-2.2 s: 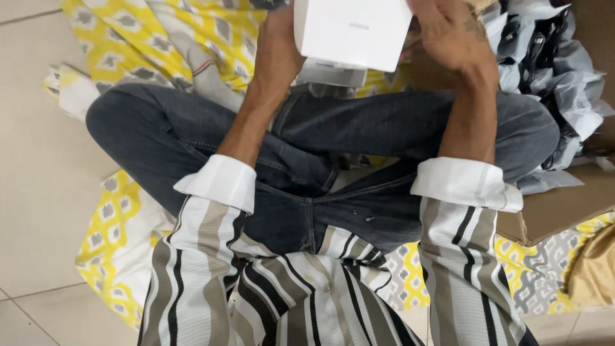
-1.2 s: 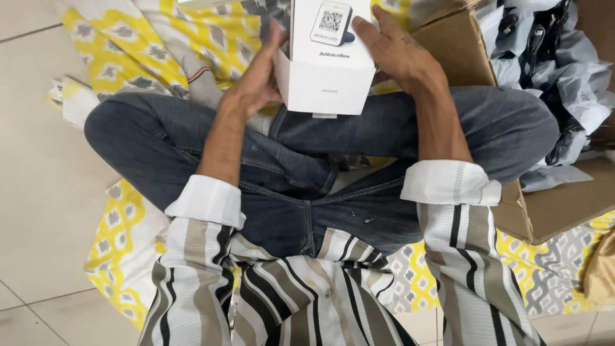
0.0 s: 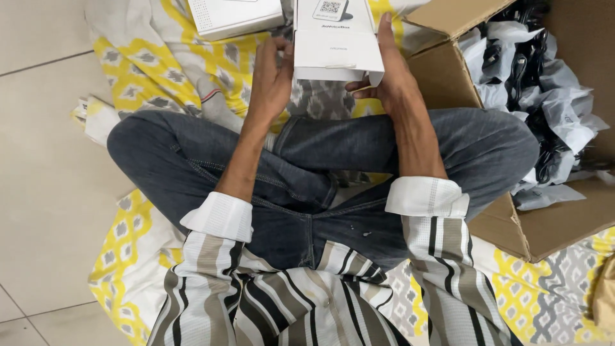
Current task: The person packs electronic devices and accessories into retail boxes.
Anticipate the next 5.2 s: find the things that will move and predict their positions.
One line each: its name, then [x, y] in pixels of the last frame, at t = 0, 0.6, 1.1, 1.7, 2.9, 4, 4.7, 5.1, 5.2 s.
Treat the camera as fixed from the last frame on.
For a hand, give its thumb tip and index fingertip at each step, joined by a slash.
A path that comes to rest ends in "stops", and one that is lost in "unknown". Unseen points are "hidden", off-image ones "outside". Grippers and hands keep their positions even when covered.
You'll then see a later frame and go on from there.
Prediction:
white JioVoiceBox retail box: [334, 40] [338, 29] [330, 32] [330, 30] [336, 63] outside hidden hidden hidden
white JioVoiceBox retail box: [236, 16] [236, 16] [236, 16] [236, 16] [236, 16] [236, 16] [236, 16] outside outside
left hand: [289, 50]/[285, 40] [301, 46]/[292, 0] [292, 37]/[289, 7] [290, 25]/[290, 21] [326, 46]/[318, 51] outside/[9, 124] [116, 23]/outside outside outside/[217, 1]
right hand: [388, 20]/[345, 49] [394, 33]/outside [363, 61]/[383, 2] [350, 70]/[372, 5] [362, 55]/[381, 49] [6, 77]/outside [209, 37]/[202, 10] outside outside

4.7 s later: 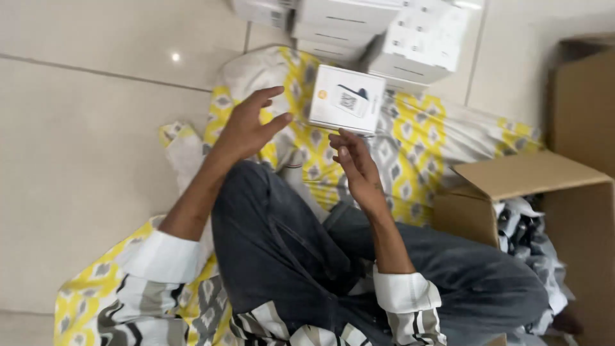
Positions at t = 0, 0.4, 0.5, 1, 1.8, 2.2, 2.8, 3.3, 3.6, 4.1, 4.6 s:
white JioVoiceBox retail box: [347, 100] [367, 115] [369, 126] [379, 153] [378, 152] [365, 148] [365, 148] [365, 148] [355, 140] [321, 106] [321, 106]
white JioVoiceBox retail box: [423, 38] [423, 38] [423, 38] [423, 38] [423, 38] [421, 73] [438, 133] [482, 127] [511, 155] [422, 148] [366, 183]
left hand: [289, 117]/[280, 89] [348, 113]/[329, 101] [345, 119]/[330, 119] [348, 152]/[340, 145] [353, 151]/[340, 124] [396, 97]/[375, 60] [383, 116]/[377, 105] [410, 109]/[403, 86] [383, 190]/[393, 157] [376, 136]/[376, 124] [388, 135]/[381, 107]
right hand: [343, 151]/[341, 131] [394, 140]/[399, 133] [412, 139]/[399, 143] [397, 153]/[414, 147] [381, 170]/[407, 178] [460, 78]/[464, 78] [472, 131]/[458, 126] [533, 135]/[501, 119] [541, 173]/[516, 159] [407, 177]/[467, 164] [440, 112]/[448, 112]

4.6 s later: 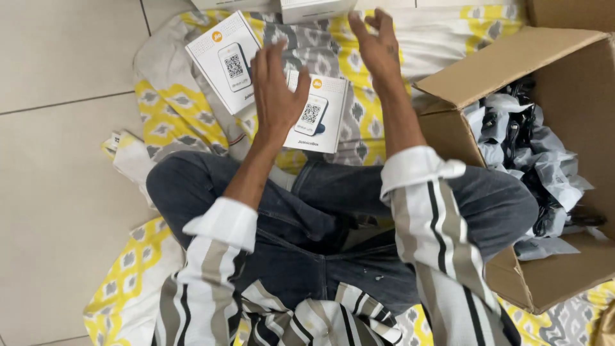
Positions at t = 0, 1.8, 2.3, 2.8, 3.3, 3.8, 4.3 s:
white JioVoiceBox retail box: [317, 9] [300, 102] [287, 108] [291, 107] [289, 114] [345, 29] outside
white JioVoiceBox retail box: hidden [374, 65] [381, 79] stops
white JioVoiceBox retail box: hidden hidden hidden outside [534, 77] [478, 125] [345, 124]
left hand: [304, 70]/[282, 38] [258, 68]/[272, 62] [279, 88]/[261, 40] [283, 87]/[269, 47] [293, 115]/[266, 70] [346, 115]/[368, 54] [300, 87]/[315, 84]
right hand: [357, 19]/[373, 14] [359, 126]/[372, 14] unknown

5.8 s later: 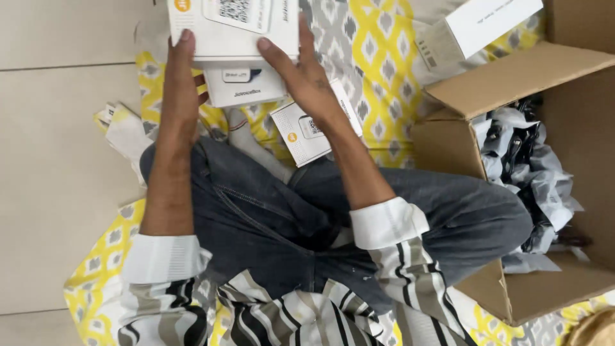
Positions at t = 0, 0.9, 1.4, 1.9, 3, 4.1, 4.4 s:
white JioVoiceBox retail box: [231, 63] hidden hidden hidden [124, 66] stops
white JioVoiceBox retail box: [234, 27] [234, 26] [150, 34] [94, 20] stops
white JioVoiceBox retail box: [479, 29] [439, 7] [226, 57] [204, 57] stops
white JioVoiceBox retail box: [315, 123] [315, 123] [315, 123] [315, 123] [337, 118] [337, 125] [327, 122]
left hand: [197, 48]/[190, 32] [173, 55]/[194, 60] [66, 38]/[110, 30] outside [308, 115]/[292, 92] [336, 166]/[347, 122] [298, 94]/[277, 37]
right hand: [270, 55]/[306, 25] outside [244, 31]/[258, 29] [328, 61]/[341, 43] [367, 119]/[375, 103] [378, 149]/[369, 137] [333, 153]/[332, 138]

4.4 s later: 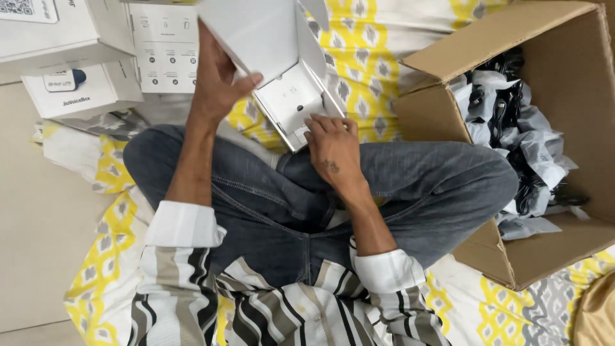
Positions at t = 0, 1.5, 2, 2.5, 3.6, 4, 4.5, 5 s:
white JioVoiceBox retail box: [296, 101] [285, 89] [306, 98] [287, 93] [336, 103] [336, 103] [292, 107] [285, 94]
white cardboard insert: [293, 101] [344, 66] [363, 62] [363, 62] [363, 62] [363, 62] [363, 62] [371, 68]
black cable in plastic wrap: hidden hidden [286, 95] [350, 82] [593, 154] [523, 98] hidden hidden
left hand: [260, 75]/[231, 17] [283, 93]/[286, 83] [275, 94]/[283, 86] [291, 101]/[290, 104] [467, 126]/[483, 108] [483, 138]/[521, 118] [267, 84]/[238, 57] [261, 52]/[235, 27]
right hand: [307, 133]/[305, 118] [304, 79]/[304, 58] [288, 98]/[305, 77] [361, 79]/[351, 61] [592, 157]/[607, 152] [507, 125]/[528, 105] [308, 101]/[325, 88] [355, 88]/[386, 41]

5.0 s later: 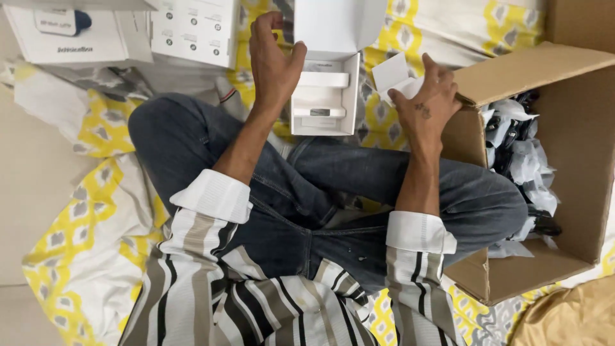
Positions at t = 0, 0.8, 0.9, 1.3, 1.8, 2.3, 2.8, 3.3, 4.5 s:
white cardboard insert: [397, 79] [366, 93] [354, 108] [336, 103] [341, 73] [322, 107] [330, 89] [326, 109] [323, 105]
left hand: [302, 45]/[281, 14] [359, 103]/[356, 66] [349, 103]/[353, 77] [310, 89]/[306, 66] [340, 83]/[331, 48] [332, 72]/[337, 64] [308, 92]/[304, 63] [304, 92]/[312, 69] [308, 96]/[307, 69]
right hand: [388, 98]/[427, 58] [413, 119]/[457, 50] [364, 133]/[403, 53] [348, 92]/[354, 78] [355, 135]/[394, 86] [325, 127]/[337, 76] [363, 99]/[359, 82] [356, 112]/[349, 97] [350, 113]/[344, 87]

